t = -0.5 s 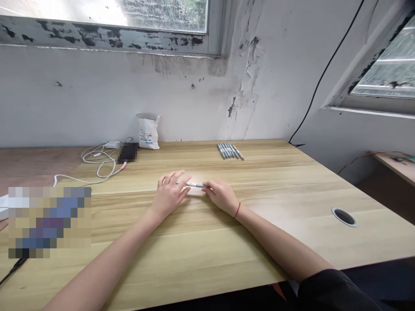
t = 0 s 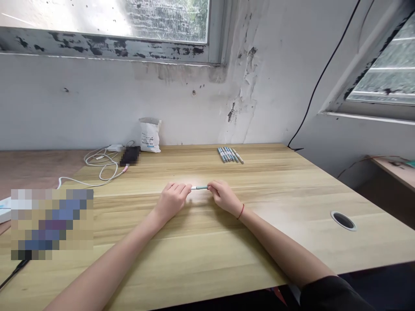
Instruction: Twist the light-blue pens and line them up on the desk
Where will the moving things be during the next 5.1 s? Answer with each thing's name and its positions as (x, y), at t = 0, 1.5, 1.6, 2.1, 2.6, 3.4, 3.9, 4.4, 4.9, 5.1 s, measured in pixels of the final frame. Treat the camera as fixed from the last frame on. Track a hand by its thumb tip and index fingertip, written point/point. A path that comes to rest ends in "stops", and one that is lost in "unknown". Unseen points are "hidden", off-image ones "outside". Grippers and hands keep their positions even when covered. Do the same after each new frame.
light-blue pen: (195, 187) (193, 193) (193, 193) (191, 194) (189, 195) (187, 196) (186, 197) (185, 197) (189, 197) (190, 198)
left hand: (187, 191)/(190, 188) (189, 196)/(197, 191) (189, 197)/(199, 191) (194, 196)/(196, 193) (195, 198)/(195, 194) (192, 198)/(203, 191) (193, 200)/(202, 194) (194, 199)/(200, 194) stops
right hand: (210, 188)/(207, 192) (205, 192)/(203, 191) (206, 190)/(203, 194) (205, 192)/(202, 194) (205, 194)/(202, 193) (204, 194)/(202, 192) (204, 195)/(202, 193) (208, 192)/(204, 191) (204, 194)/(201, 194) (203, 194)/(201, 195)

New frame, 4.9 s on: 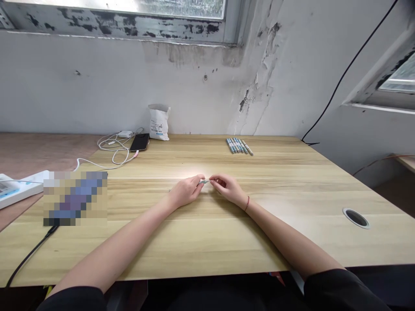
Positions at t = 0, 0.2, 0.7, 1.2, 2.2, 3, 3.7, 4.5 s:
light-blue pen: (198, 184) (198, 185) (199, 177) stops
right hand: (212, 182)/(209, 182) (212, 182)/(210, 183) (217, 176)/(213, 175) (216, 177)/(216, 175) (215, 179)/(214, 176) (215, 178)/(213, 175) (215, 177)/(214, 177) (216, 179)/(214, 185)

